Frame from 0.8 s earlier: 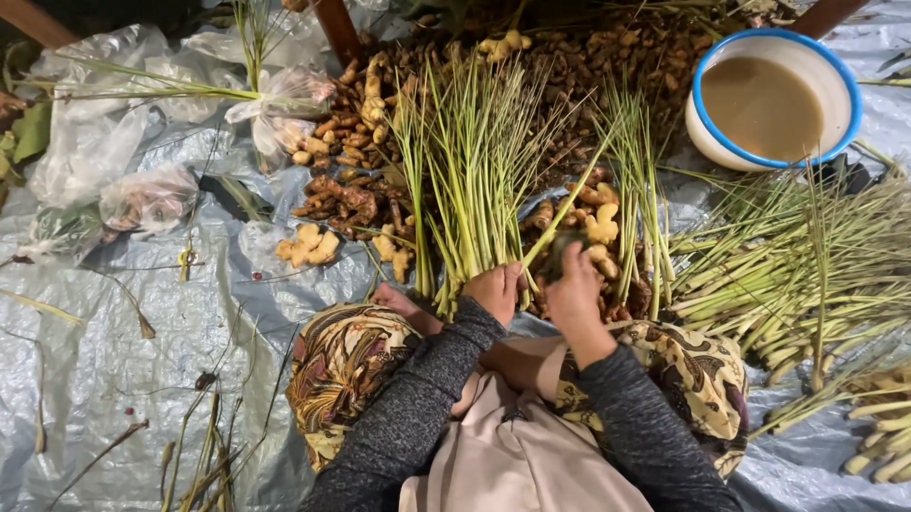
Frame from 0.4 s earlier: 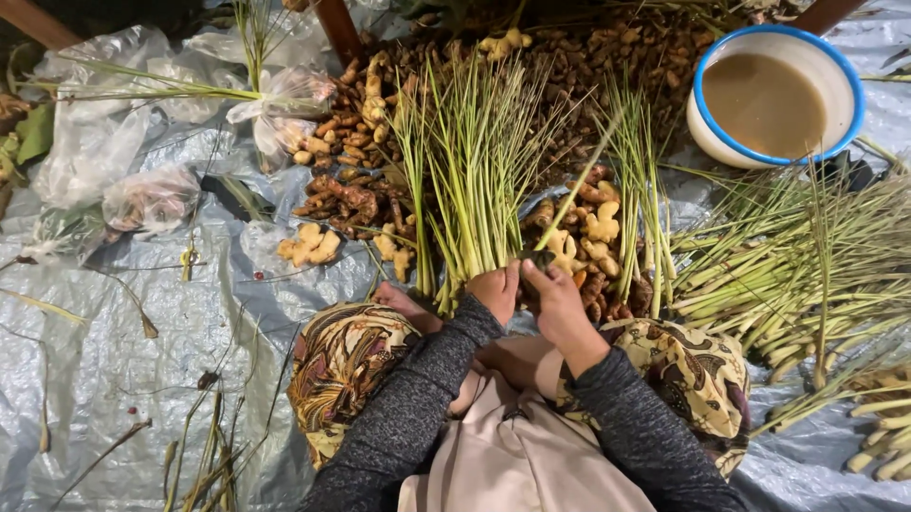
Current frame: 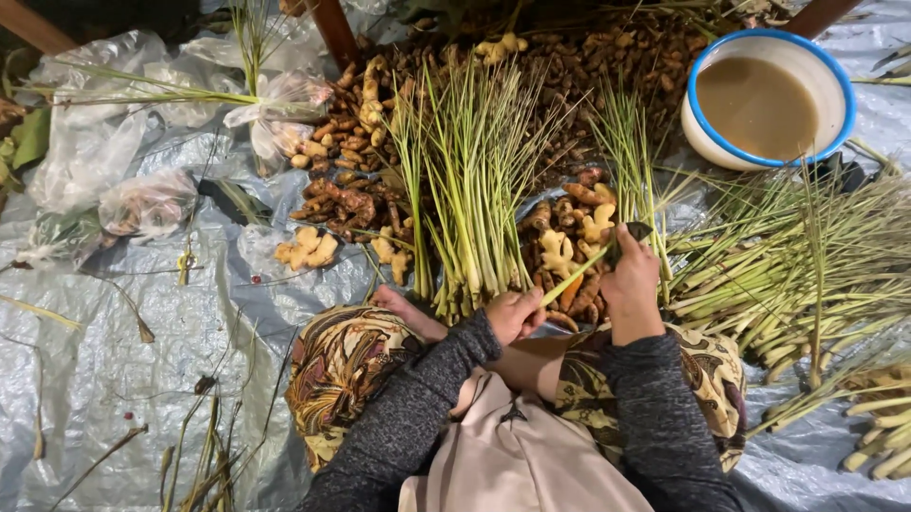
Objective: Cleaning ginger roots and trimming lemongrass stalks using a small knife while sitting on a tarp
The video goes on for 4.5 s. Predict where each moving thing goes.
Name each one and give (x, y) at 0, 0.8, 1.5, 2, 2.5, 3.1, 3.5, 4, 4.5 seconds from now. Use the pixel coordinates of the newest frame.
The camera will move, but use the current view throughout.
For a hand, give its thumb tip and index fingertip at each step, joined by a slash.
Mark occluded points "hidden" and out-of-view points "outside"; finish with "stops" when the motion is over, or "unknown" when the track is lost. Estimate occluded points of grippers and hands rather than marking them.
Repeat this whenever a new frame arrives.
dark green scouring pad: (632, 235) (535, 262) (603, 242) (540, 259) (649, 233) (545, 256) (646, 226) (524, 264) (579, 246)
lemongrass stalk: (626, 236) (594, 183) (619, 212) (571, 181) (641, 233) (586, 190) (636, 230) (563, 183) (593, 216)
left hand: (542, 287)/(535, 326) (517, 269)/(522, 293) (538, 297)/(532, 318) (521, 272)/(527, 299) (556, 314)/(556, 328) (526, 274)/(531, 307) (544, 298)/(536, 326) (518, 277)/(512, 287) (537, 311)/(526, 317)
right hand: (624, 224)/(612, 235) (533, 261)/(532, 272) (590, 237)/(585, 249) (533, 258)/(535, 267) (643, 220)/(635, 232) (537, 255)/(536, 262) (637, 217)/(632, 225) (518, 275)/(517, 274) (564, 244)/(562, 247)

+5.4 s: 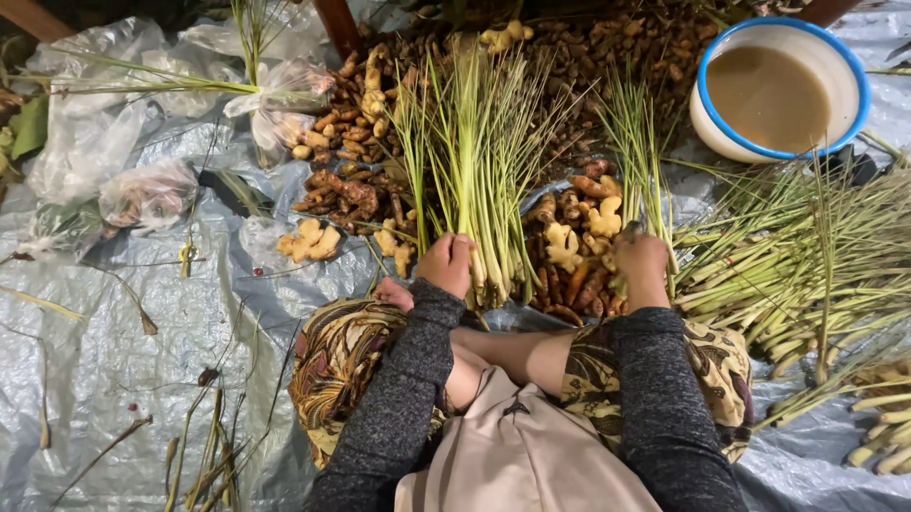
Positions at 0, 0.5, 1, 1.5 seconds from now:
dark green scouring pad: (633, 230) (626, 227) (574, 245) (572, 245)
left hand: (469, 241)/(472, 250) (470, 248)/(450, 235) (537, 271)/(537, 286) (532, 272)/(534, 281)
right hand: (614, 244)/(628, 251) (606, 239)/(616, 245) (554, 253)/(571, 251) (551, 253)/(571, 244)

